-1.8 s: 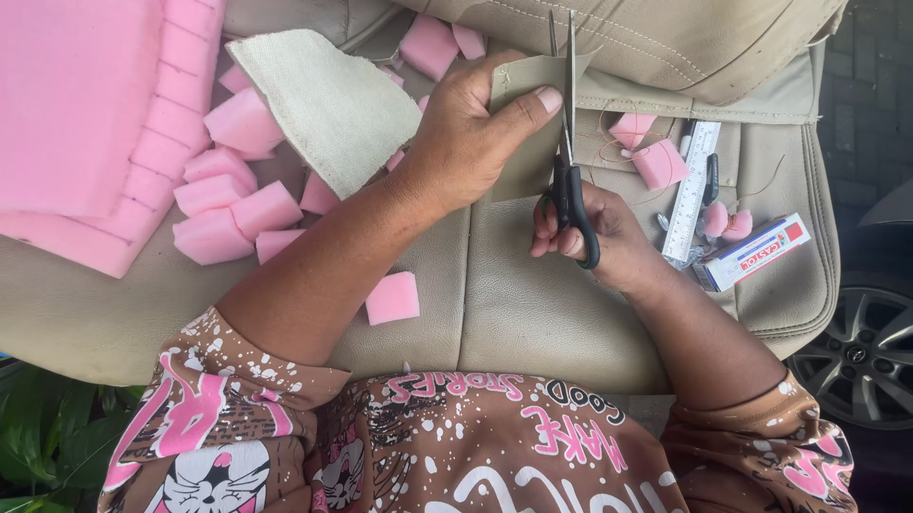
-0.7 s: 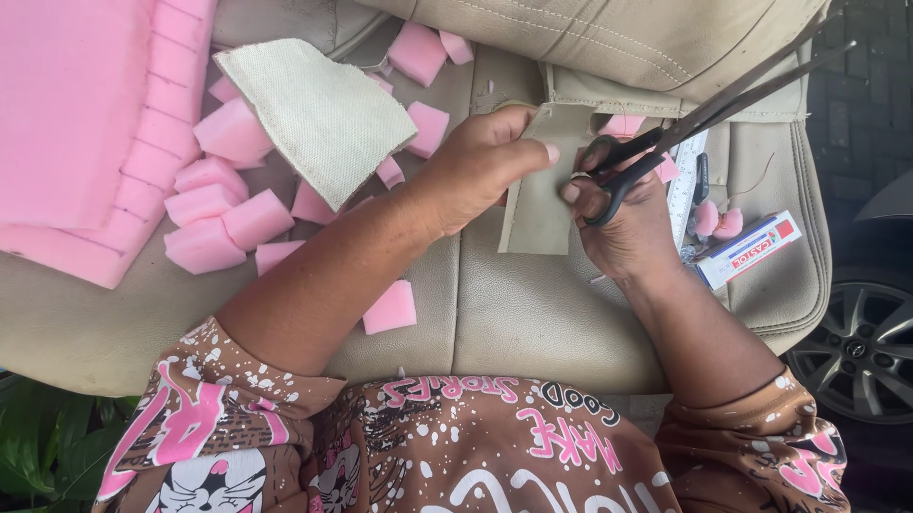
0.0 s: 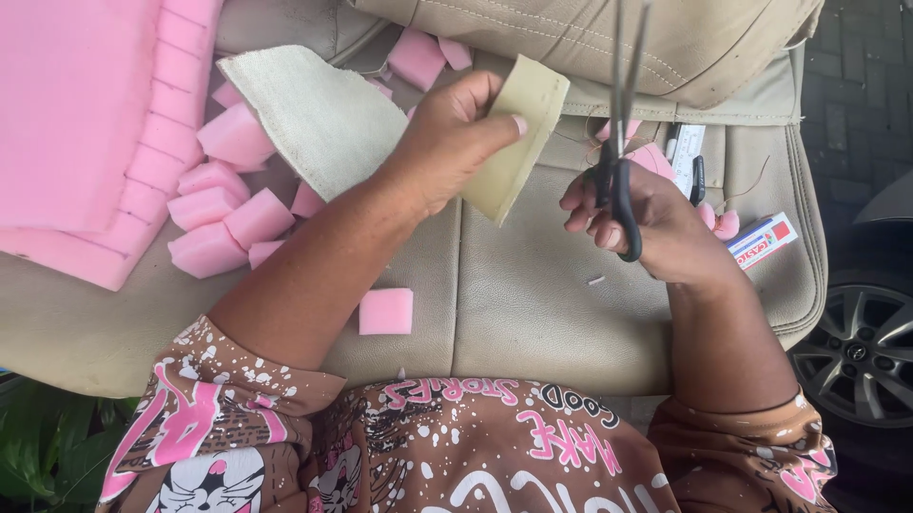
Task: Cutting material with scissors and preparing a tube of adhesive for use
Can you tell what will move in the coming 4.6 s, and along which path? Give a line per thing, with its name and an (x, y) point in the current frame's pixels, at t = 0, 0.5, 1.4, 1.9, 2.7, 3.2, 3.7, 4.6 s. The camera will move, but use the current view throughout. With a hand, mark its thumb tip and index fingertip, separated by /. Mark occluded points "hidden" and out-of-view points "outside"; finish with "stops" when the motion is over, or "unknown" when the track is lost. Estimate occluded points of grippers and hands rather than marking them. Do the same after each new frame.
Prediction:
black-handled scissors: (618, 150) (547, 160) (548, 167) (551, 165) (552, 161) (549, 158) (552, 163) (557, 156)
narrow beige leather strip: (516, 140) (496, 95) (481, 74) (477, 73) (502, 89) (495, 91) (500, 93) (515, 108)
left hand: (524, 122)/(528, 112) (501, 74)/(493, 37) (506, 91)/(500, 18) (519, 99)/(510, 85) (541, 142)/(527, 106) (525, 102)/(503, 50) (529, 112)/(507, 55) (540, 137)/(525, 78)
right hand: (588, 232)/(583, 203) (541, 237)/(540, 215) (532, 242)/(540, 216) (535, 234)/(579, 218) (530, 234)/(559, 223) (525, 230)/(556, 216) (525, 233)/(554, 220) (527, 222)/(551, 220)

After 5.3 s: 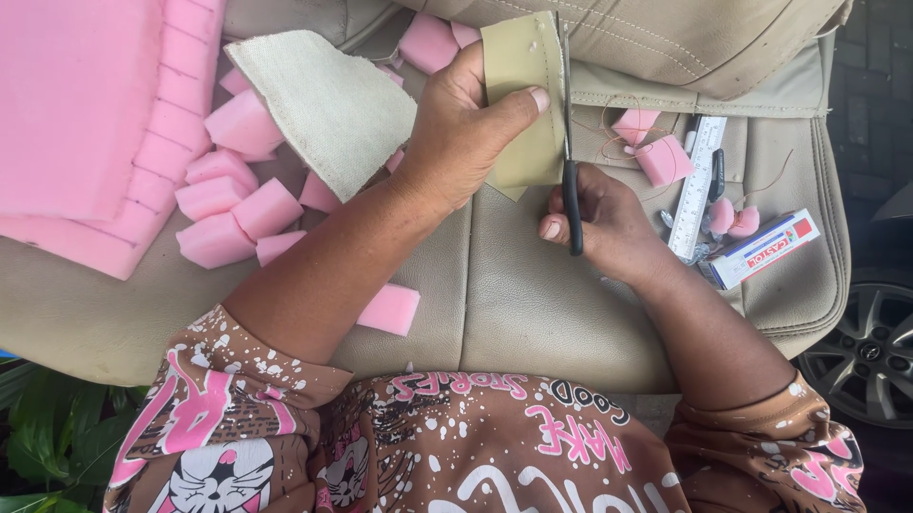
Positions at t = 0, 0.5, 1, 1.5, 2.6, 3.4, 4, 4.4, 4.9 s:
black-handled scissors: (568, 150) (650, 113) (648, 135) (647, 120) (654, 128) (574, 175) (582, 184) (581, 194) (581, 194)
narrow beige leather strip: (525, 100) (579, 143) (576, 157) (547, 130) (556, 188) (528, 44) (545, 87) (511, 124) (516, 142)
left hand: (540, 95)/(539, 61) (592, 195)/(564, 195) (575, 146)/(569, 157) (539, 90)/(553, 105) (564, 175)/(551, 187) (516, 67)/outside (528, 120)/outside (534, 145)/(566, 23) (547, 159)/(558, 136)
right hand: (540, 227)/(559, 207) (611, 174)/(603, 160) (557, 190)/(566, 174) (573, 181)/(574, 176) (576, 187)/(589, 185) (566, 247)/(582, 244) (606, 262)/(593, 268) (624, 280)/(605, 279) (647, 280)/(590, 288)

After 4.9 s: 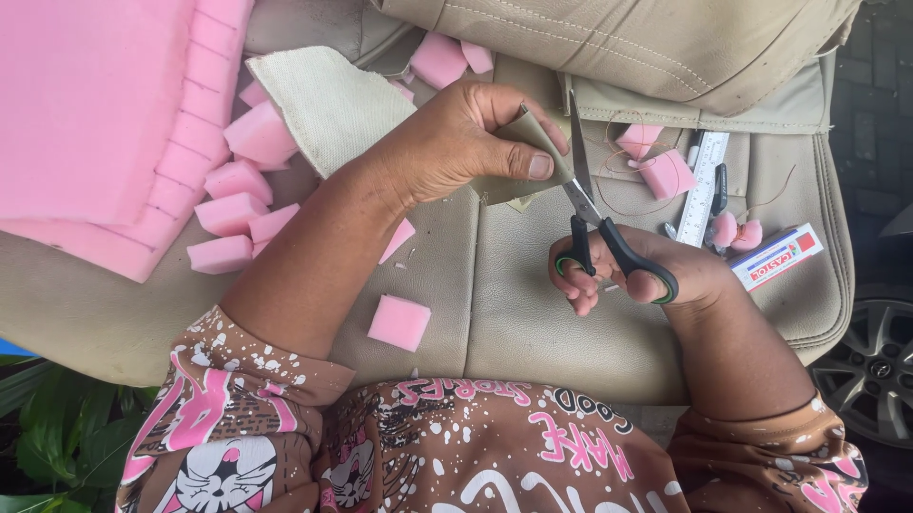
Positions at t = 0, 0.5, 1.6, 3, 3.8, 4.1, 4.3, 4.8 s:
black-handled scissors: (585, 204) (575, 198) (659, 143) (565, 195) (579, 188) (587, 205) (598, 204) (594, 171)
narrow beige leather strip: (522, 154) (515, 145) (566, 212) (511, 53) (553, 107) (544, 137) (552, 140) (546, 113)
left hand: (552, 170)/(562, 148) (545, 165)/(546, 151) (581, 229)/(616, 132) (499, 62)/(491, 51) (542, 124)/(528, 34) (531, 157)/(566, 35) (543, 154)/(559, 123) (539, 128)/(562, 83)
right hand: (648, 287)/(593, 296) (622, 281)/(606, 283) (574, 214)/(587, 199) (561, 269)/(585, 262) (601, 274)/(586, 279) (655, 289)/(597, 309) (672, 286)/(606, 308) (646, 252)/(588, 270)

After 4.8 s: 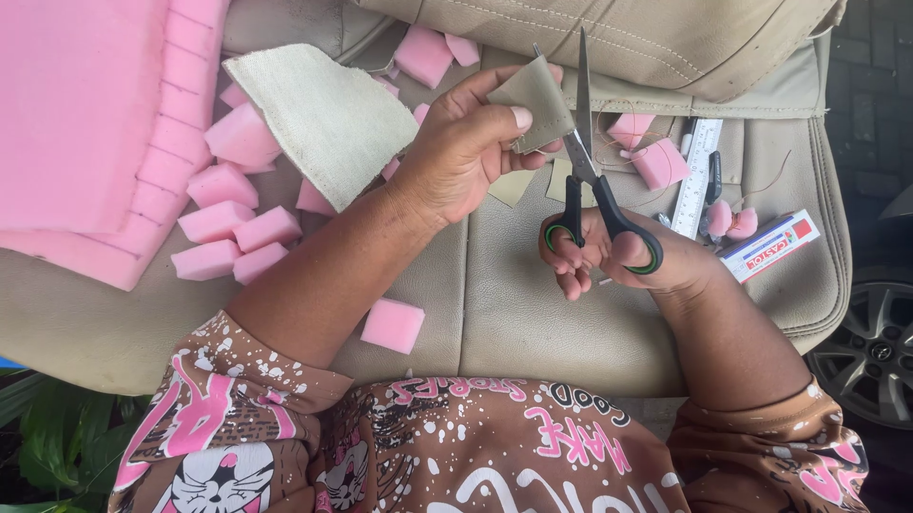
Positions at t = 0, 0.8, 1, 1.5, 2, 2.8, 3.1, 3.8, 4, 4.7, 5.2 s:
black-handled scissors: (583, 164) (573, 163) (586, 165) (700, 123) (668, 127) (696, 132) (739, 179) (588, 163) (570, 168) (558, 180) (559, 179)
narrow beige leather strip: (534, 105) (532, 101) (553, 128) (537, 176) (526, 211) stops
wider beige leather piece: (512, 185) (512, 185) (512, 185) (512, 185) (538, 141) (552, 213) (573, 196) (463, 55) (460, 49) (463, 62) (462, 64)
left hand: (527, 121)/(550, 74) (545, 111)/(542, 50) (568, 146)/(571, 85) (559, 183)/(585, 87) (496, 158)/(511, 145) (537, 199)/(581, 169) (536, 106)/(570, 185) (481, 52)/(448, 1) (480, 45)/outside (492, 66)/(457, 19) (491, 66)/(458, 22)
right hand: (637, 246)/(581, 265) (602, 251)/(584, 259) (624, 253)/(595, 260) (699, 227)/(645, 225) (651, 223)/(598, 161) (589, 204)/(590, 181) (613, 203)/(632, 186) (556, 240)/(575, 227) (545, 243)/(573, 234) (541, 249)/(568, 239) (546, 252)/(568, 237)

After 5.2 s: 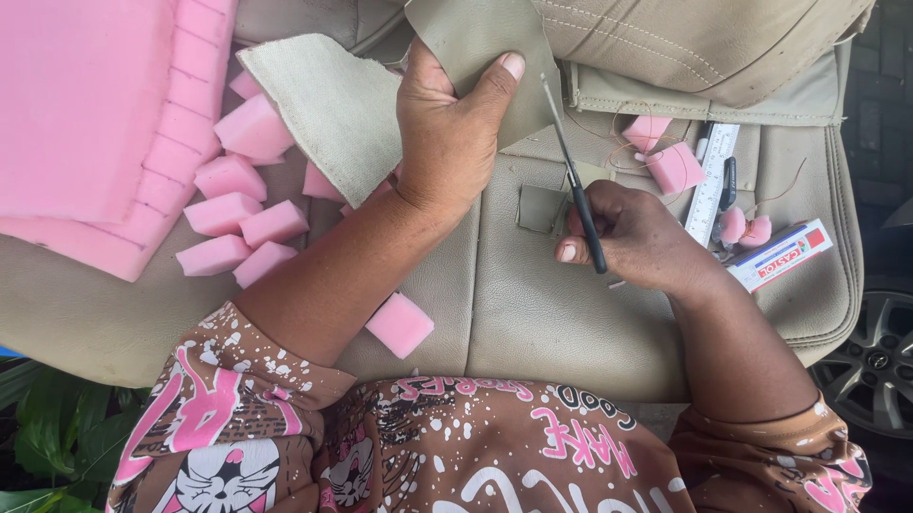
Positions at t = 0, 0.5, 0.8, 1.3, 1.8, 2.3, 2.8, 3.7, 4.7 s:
black-handled scissors: (573, 178) (572, 175) (571, 174) (573, 169) (580, 163) (572, 162) (575, 159) (577, 153) (595, 131)
wider beige leather piece: (491, 57) (491, 57) (498, 59) (503, 61) (525, 76) (518, 71) (528, 86) (539, 122) (539, 132)
left hand: (512, 60)/(480, 14) (513, 63)/(480, 14) (523, 68)/(487, 16) (535, 80)/(489, 6) (559, 105)/(520, 28) (544, 83)/(519, 28) (552, 102)/(531, 48) (549, 85)/(556, 72) (555, 94)/(552, 106)
right hand: (558, 252)/(579, 237) (558, 246)/(593, 240) (555, 245)/(578, 239) (555, 242)/(584, 237) (557, 238)/(586, 232) (550, 237)/(574, 232) (547, 230)/(566, 236) (551, 226)/(562, 230) (558, 202)/(564, 214)

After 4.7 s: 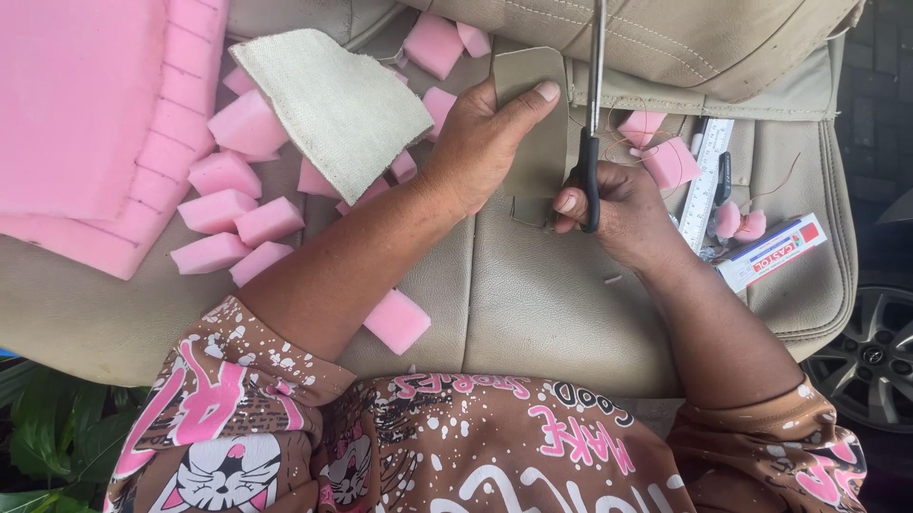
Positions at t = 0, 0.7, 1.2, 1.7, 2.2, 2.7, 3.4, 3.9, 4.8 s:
black-handled scissors: (592, 125) (675, 130) (666, 128) (697, 122) (691, 120) (694, 107) (694, 122) (655, 126) (597, 190)
wider beige leather piece: (535, 125) (568, 147) (579, 167) (580, 166) (582, 167) (589, 150) (561, 192) (556, 192) (505, 63)
left hand: (552, 87)/(549, 99) (564, 142)/(563, 150) (569, 170)/(582, 167) (582, 164)/(590, 145) (585, 164)/(594, 144) (590, 144)/(612, 126) (561, 178)/(565, 169) (561, 186)/(564, 181) (513, 43)/(518, 47)
right hand: (555, 196)/(561, 208) (586, 192)/(598, 178) (591, 175)/(612, 143) (596, 161)/(604, 152) (600, 164)/(613, 155) (625, 154)/(606, 164) (594, 176)/(589, 174) (577, 179)/(586, 172) (637, 274)/(584, 287)

